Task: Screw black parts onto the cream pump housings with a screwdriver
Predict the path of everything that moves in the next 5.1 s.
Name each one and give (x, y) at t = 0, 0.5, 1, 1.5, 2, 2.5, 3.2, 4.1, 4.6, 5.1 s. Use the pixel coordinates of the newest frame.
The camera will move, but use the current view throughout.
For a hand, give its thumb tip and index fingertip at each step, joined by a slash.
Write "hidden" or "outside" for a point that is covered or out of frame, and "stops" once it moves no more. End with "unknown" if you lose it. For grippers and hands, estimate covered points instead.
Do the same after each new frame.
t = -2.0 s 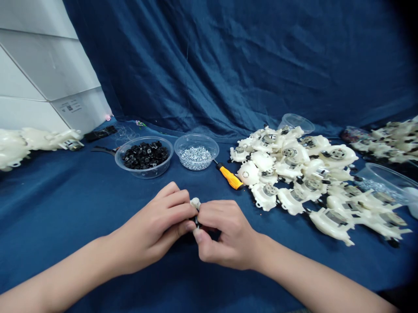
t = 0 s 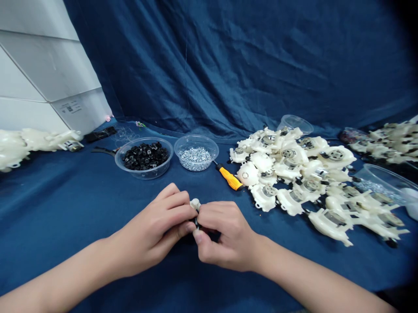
cream pump housing: (194, 210) (194, 210) (183, 218) (180, 222) (183, 214) (181, 197) (171, 188) (173, 212) (176, 217) (176, 219)
small black plastic part: (197, 223) (197, 222) (194, 212) (193, 215) (209, 188) (205, 182) (209, 179) (193, 204) (190, 209) (188, 210)
left hand: (192, 222)/(196, 231) (191, 225)/(192, 232) (185, 213)/(194, 208) (184, 215)/(197, 208) (200, 219)/(197, 190) (185, 185)/(195, 184) (169, 166)/(186, 175) (194, 206)/(194, 205) (191, 210)/(192, 213) (191, 211)/(192, 214)
right hand: (198, 233)/(216, 241) (198, 234)/(215, 241) (195, 226)/(196, 224) (196, 220)/(189, 216) (210, 192)/(206, 186) (207, 181)/(202, 174) (206, 180)/(203, 176) (197, 206)/(195, 203) (198, 209)/(188, 210) (197, 209)/(186, 207)

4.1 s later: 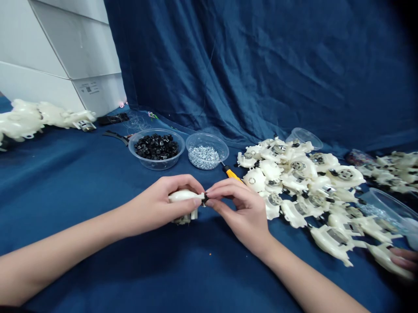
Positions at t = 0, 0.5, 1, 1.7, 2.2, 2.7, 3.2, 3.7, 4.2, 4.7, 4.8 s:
cream pump housing: (184, 203) (185, 209) (185, 211) (177, 195) (179, 187) (182, 188) stops
small black plastic part: (205, 198) (201, 203) (200, 203) (188, 175) (183, 169) (185, 171) (186, 172) (185, 173) stops
orange-handled screwdriver: (231, 174) (231, 174) (231, 174) (231, 172) (275, 207) (240, 224) stops
left hand: (207, 200)/(204, 200) (201, 204)/(200, 207) (201, 205)/(201, 209) (192, 173)/(196, 188) (185, 171)/(190, 177) (188, 172)/(192, 177) (189, 172)/(191, 177) (187, 174)/(190, 175) (188, 176)/(190, 176) stops
right hand: (208, 201)/(207, 197) (208, 205)/(200, 204) (208, 204)/(198, 200) (232, 178)/(236, 181) (270, 215)/(269, 199) (242, 233)/(238, 209) (239, 233)/(236, 209) (235, 234)/(237, 225) (237, 233)/(236, 221) stops

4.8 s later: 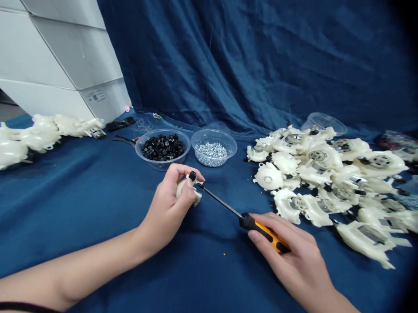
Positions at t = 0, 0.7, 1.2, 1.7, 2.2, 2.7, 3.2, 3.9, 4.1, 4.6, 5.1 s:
left hand: (196, 177)/(199, 178) (195, 178)/(201, 177) (197, 177)/(200, 178) (197, 179)/(201, 179) (196, 183)/(202, 181) (196, 183)/(202, 182) (193, 184)/(200, 181) (193, 185)/(200, 181) (194, 183)/(200, 181) stops
right hand: (253, 231)/(249, 221) (253, 230)/(250, 220) (249, 234)/(253, 218) (245, 237)/(246, 222) (249, 238)/(254, 225) (252, 239)/(257, 228) (255, 237)/(257, 226) (261, 235)/(251, 225) (254, 237)/(259, 227) (251, 239)/(254, 224) (250, 240)/(253, 228)

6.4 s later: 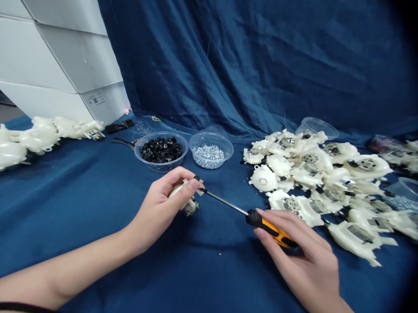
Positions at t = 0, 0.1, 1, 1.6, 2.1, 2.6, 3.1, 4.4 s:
cream pump housing: (186, 197) (187, 197) (186, 198) (187, 197) (186, 197) (186, 199) (190, 203) (195, 206)
small black plastic part: (197, 179) (197, 177) (192, 175) (191, 173) (188, 172) (185, 173) (193, 174) (195, 177)
orange-handled screwdriver: (260, 222) (260, 222) (247, 230) (245, 226) (243, 221) (252, 226) (250, 228) (245, 234)
left hand: (198, 179)/(199, 186) (201, 181)/(200, 187) (194, 177)/(198, 182) (193, 174)/(197, 179) (190, 171)/(196, 178) (185, 166)/(199, 180) (194, 170)/(206, 178) (197, 174)/(208, 184)
right hand: (260, 228)/(257, 215) (261, 229)/(258, 214) (246, 236)/(239, 222) (243, 237)/(247, 222) (244, 234)/(243, 221) (255, 232)/(243, 219) (255, 238)/(244, 222) (244, 241)/(234, 239)

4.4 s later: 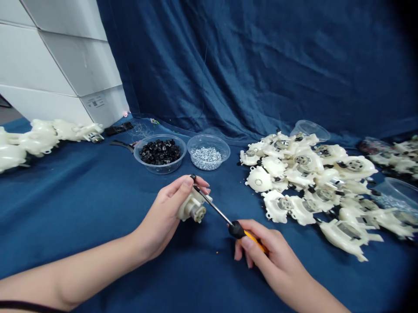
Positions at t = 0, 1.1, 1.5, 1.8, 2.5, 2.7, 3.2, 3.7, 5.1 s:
cream pump housing: (193, 206) (191, 216) (194, 213) (195, 215) (191, 220) (191, 220) (192, 224) (193, 218) (190, 199)
small black plastic part: (193, 178) (203, 191) (205, 195) (206, 199) (206, 202) (205, 202) (205, 203) (202, 195) (191, 178)
orange-handled screwdriver: (240, 233) (223, 191) (226, 191) (229, 194) (229, 198) (230, 199) (227, 201) (225, 194) (246, 214)
left hand: (195, 176)/(205, 184) (204, 189)/(216, 192) (202, 193)/(209, 199) (205, 195)/(209, 204) (204, 196)/(210, 203) (204, 196)/(210, 204) (208, 202)/(209, 211) (206, 194)/(205, 202) (195, 178)/(197, 184)
right hand: (239, 239)/(231, 238) (200, 196)/(199, 190) (207, 194)/(206, 191) (211, 199)/(209, 195) (210, 200)/(208, 197) (211, 201)/(209, 198) (209, 203)/(206, 200) (208, 197)/(204, 185) (246, 221)/(236, 199)

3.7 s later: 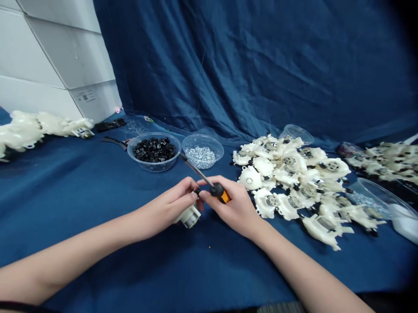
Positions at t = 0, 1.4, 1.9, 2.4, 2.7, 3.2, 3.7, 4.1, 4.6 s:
cream pump housing: (188, 214) (184, 196) (186, 196) (186, 196) (185, 195) (185, 198) stops
small black plastic part: (197, 192) (186, 176) (187, 178) (185, 177) (184, 176) (184, 178) (184, 181) (184, 178) (182, 176)
orange-handled screwdriver: (219, 191) (237, 210) (241, 209) (237, 213) (237, 207) (240, 211) (235, 216) (237, 214) (233, 214)
left hand: (200, 191)/(199, 199) (190, 176)/(192, 182) (190, 177)/(190, 183) (189, 176)/(189, 183) (188, 175)/(188, 181) (186, 176)/(189, 183) (188, 179)/(190, 187) (188, 177)/(190, 184) (186, 177)/(188, 184)
right hand: (202, 194)/(199, 183) (238, 217)/(229, 196) (241, 215)/(236, 201) (237, 217)/(231, 206) (235, 215)/(232, 202) (239, 214)/(234, 203) (234, 218)/(232, 226) (235, 218)/(230, 209) (231, 215)/(227, 219)

